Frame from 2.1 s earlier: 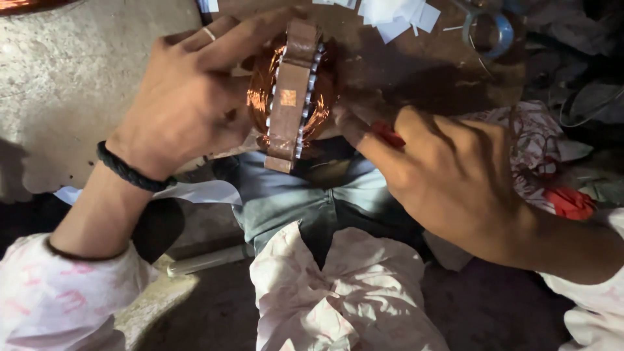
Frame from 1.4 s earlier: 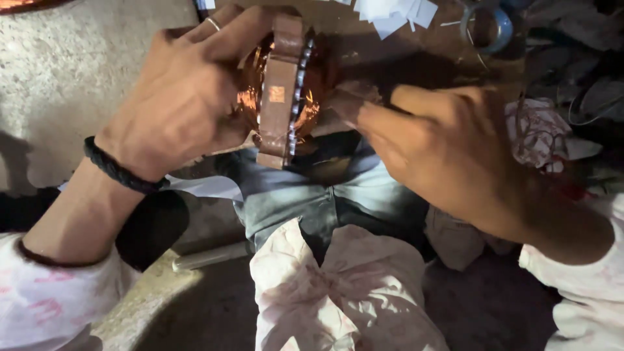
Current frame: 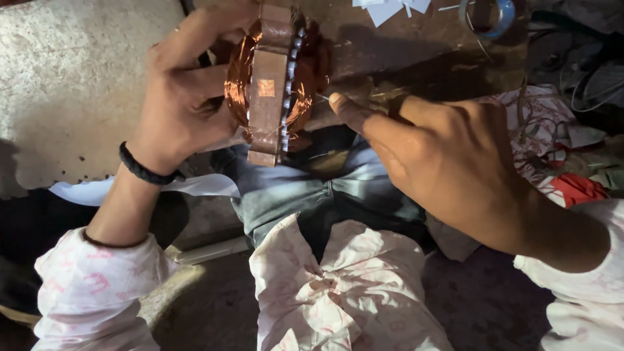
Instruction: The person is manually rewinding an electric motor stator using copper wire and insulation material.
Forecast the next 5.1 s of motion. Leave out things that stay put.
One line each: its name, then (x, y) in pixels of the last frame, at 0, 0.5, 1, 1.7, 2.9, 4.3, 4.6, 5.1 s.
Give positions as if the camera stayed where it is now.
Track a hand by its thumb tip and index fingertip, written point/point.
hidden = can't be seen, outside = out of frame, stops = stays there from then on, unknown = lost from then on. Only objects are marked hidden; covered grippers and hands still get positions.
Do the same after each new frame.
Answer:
copper-wound motor stator: (273, 86) (271, 85) (278, 80) (274, 81) (278, 95) (294, 88) (296, 95) (304, 90)
red-handled screwdriver: (377, 113) (387, 120) hidden hidden hidden (327, 14) stops
left hand: (254, 91)/(261, 72) (242, 110)/(241, 85) (247, 113)/(260, 49) (275, 118)/(262, 62) (246, 119)/(240, 101) (291, 145)/(253, 113) (300, 157)/(255, 116) (298, 159)/(254, 123)
right hand: (370, 134)/(368, 128) (373, 129)/(362, 116) (367, 114)/(358, 107) (365, 120)/(350, 116) (372, 122)/(374, 125) (332, 113)/(334, 108) (326, 110)/(324, 96) (342, 108)/(342, 100)

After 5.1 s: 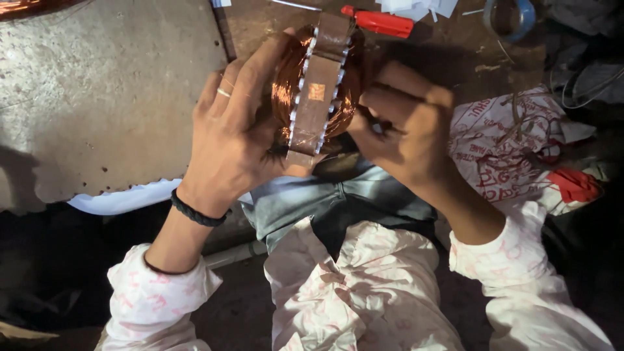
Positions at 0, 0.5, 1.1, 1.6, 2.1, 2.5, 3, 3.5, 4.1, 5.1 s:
copper-wound motor stator: (318, 91) (318, 93) (313, 89) (302, 97) (306, 95) (315, 90) (315, 85) (318, 87) (322, 87) (308, 90)
small white insulation paper piece: hidden hidden hidden hidden (426, 66) (421, 105) (420, 106) (334, 105) (338, 104) (327, 104)
left hand: (312, 159)/(266, 124) (319, 159)/(275, 116) (296, 144)/(263, 125) (296, 149)/(270, 113) (301, 156)/(267, 117) (317, 157)/(285, 104) (316, 155)/(284, 104) (315, 157)/(283, 108) (315, 157)/(288, 103) (305, 149)/(280, 109)
right hand: (355, 109)/(356, 101) (343, 109)/(340, 98) (369, 131)/(382, 133) (437, 69)/(464, 24) (420, 106)/(433, 70) (425, 104)/(425, 106) (424, 106)/(421, 90) (359, 120)/(355, 107) (348, 117)/(348, 106) (339, 109)/(344, 103)

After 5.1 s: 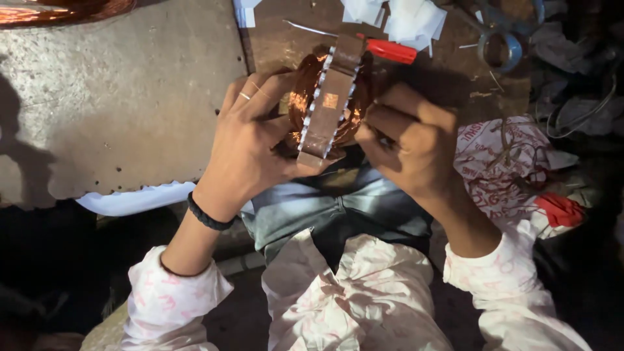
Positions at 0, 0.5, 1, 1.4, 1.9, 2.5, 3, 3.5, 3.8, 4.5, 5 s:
copper-wound motor stator: (331, 100) (330, 101) (330, 101) (332, 100) (349, 105) (346, 101) (350, 97) (356, 96) (363, 90) (350, 84) (352, 88)
left hand: (322, 156)/(301, 116) (311, 161)/(288, 128) (317, 165)/(294, 123) (350, 206)/(277, 101) (333, 118)/(315, 75) (334, 115)/(325, 72) (335, 109)/(330, 73) (342, 106)/(337, 71) (349, 96)/(343, 65) (338, 90)/(335, 59) (332, 91)/(331, 60)
right hand: (358, 120)/(364, 114) (361, 153)/(368, 140) (389, 170)/(399, 155) (367, 120)/(369, 113) (356, 127)/(354, 116) (359, 129)/(361, 119) (370, 122)/(368, 112) (374, 127)/(378, 121) (370, 120)/(370, 110) (372, 122)/(376, 117) (371, 123)/(371, 118)

